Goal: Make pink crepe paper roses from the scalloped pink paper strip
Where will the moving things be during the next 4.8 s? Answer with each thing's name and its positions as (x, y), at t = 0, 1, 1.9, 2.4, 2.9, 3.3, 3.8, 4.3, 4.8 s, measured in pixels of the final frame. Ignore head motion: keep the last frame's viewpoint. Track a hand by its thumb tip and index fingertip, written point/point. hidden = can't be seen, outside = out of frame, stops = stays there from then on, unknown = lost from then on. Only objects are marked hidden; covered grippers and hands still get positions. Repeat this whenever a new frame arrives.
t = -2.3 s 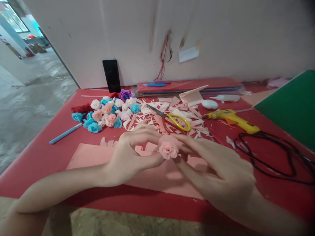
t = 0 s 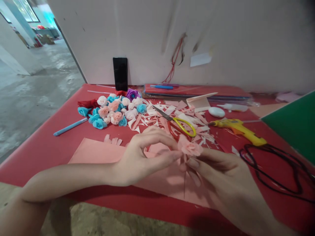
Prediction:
pink crepe paper rose: (190, 148) (187, 152) (176, 155) (170, 160) (166, 161) (167, 159) (171, 156) (172, 158) (166, 158)
left hand: (184, 154)/(180, 159) (187, 166)/(184, 160) (176, 164)/(176, 160) (172, 167)/(172, 164) (171, 168)/(170, 166) (170, 168)/(171, 165) (177, 166)/(175, 162) (176, 169)/(179, 161) (172, 169)/(186, 161)
right hand: (179, 162)/(179, 161) (174, 163)/(178, 171) (175, 160)/(178, 167) (190, 159)/(182, 175) (189, 167)/(178, 179) (190, 161)/(178, 174) (184, 159)/(179, 164) (176, 159)/(175, 167) (187, 159)/(175, 175)

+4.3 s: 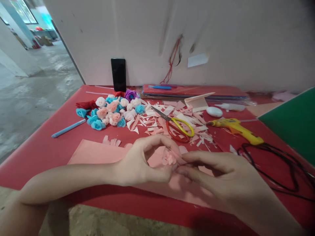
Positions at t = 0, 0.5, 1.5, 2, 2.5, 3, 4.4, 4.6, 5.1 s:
pink crepe paper rose: (170, 158) (164, 158) (165, 166) (166, 164) (183, 154) (182, 157) (185, 155) (185, 155) (180, 156)
left hand: (174, 169)/(176, 161) (170, 169)/(184, 161) (174, 181)/(185, 173) (178, 177)/(184, 162) (181, 164)/(179, 149) (176, 159)/(170, 164) unknown
right hand: (174, 159)/(173, 167) (184, 159)/(173, 176) (185, 164)/(180, 189) (185, 172)/(181, 182) (197, 158)/(194, 182) (195, 162)/(194, 188) (184, 155)/(187, 176) (185, 154)/(188, 181) (172, 163)/(169, 177)

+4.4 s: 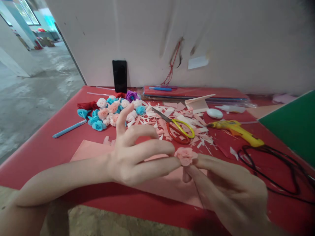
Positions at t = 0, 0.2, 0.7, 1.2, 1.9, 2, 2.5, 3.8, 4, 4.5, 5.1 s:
pink crepe paper rose: (186, 156) (186, 156) (180, 158) (180, 155) (189, 160) (190, 161) (190, 163) (179, 161) (177, 161) (176, 160) (185, 157)
right hand: (185, 157)/(188, 177) (186, 156)/(189, 183) (173, 164)/(170, 178) (173, 163)/(175, 186) (185, 160)/(178, 181) (185, 162)/(179, 184) (184, 164)/(175, 185) (169, 164)/(176, 185) (170, 165)/(177, 188) (171, 166)/(172, 185) (182, 165)/(170, 177)

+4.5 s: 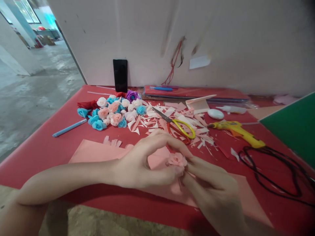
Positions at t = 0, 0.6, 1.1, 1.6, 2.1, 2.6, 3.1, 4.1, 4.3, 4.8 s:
pink crepe paper rose: (177, 161) (186, 158) (184, 161) (185, 163) (191, 159) (187, 155) (185, 156) (188, 167) (188, 167) (187, 161)
left hand: (185, 171)/(189, 160) (183, 171)/(192, 143) (188, 168)/(197, 149) (183, 169)/(196, 154) (183, 157)/(179, 154) (182, 162)/(180, 159) (179, 159)/(172, 161) (178, 162)/(173, 161) (177, 161)/(170, 166) (185, 166)/(179, 162)
right hand: (172, 167)/(173, 186) (183, 166)/(171, 178) (171, 164)/(167, 188) (171, 168)/(174, 192) (182, 162)/(179, 175) (178, 163)/(178, 187) (174, 164)/(173, 184) (173, 168)/(173, 199) (172, 172)/(178, 205) (179, 167)/(179, 184)

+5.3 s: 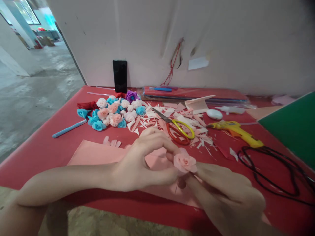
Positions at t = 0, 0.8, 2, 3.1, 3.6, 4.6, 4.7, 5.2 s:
pink crepe paper rose: (185, 163) (191, 161) (194, 147) (182, 161) (185, 160) (184, 154) stops
left hand: (183, 168)/(178, 164) (187, 177)/(178, 151) (180, 153)/(184, 153) (176, 162)/(181, 155) (179, 162)/(182, 155) (179, 160)/(182, 156) (179, 161)/(179, 154) (179, 161)/(178, 155)
right hand: (184, 164)/(181, 186) (183, 162)/(176, 180) (182, 148)/(185, 171) (178, 161)/(167, 163) (183, 159)/(168, 157) (177, 156)/(175, 174) (176, 154)/(177, 174) (181, 156)/(175, 164)

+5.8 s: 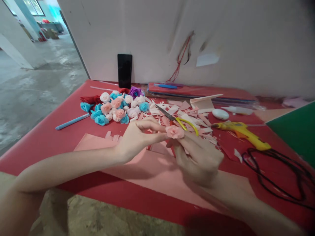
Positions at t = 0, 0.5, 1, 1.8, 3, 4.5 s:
pink crepe paper rose: (175, 132) (157, 157) (158, 156) (163, 156) (155, 154) (160, 162)
left hand: (174, 136)/(169, 135) (133, 144)/(139, 143) (135, 145)/(136, 144) (135, 146)/(135, 147) (131, 151)/(133, 148) (131, 146)/(134, 144)
right hand: (175, 135)/(162, 138) (164, 159)/(155, 153) (162, 156)/(156, 155) (163, 156)/(158, 154) (159, 153)/(153, 149) (163, 161)/(157, 155)

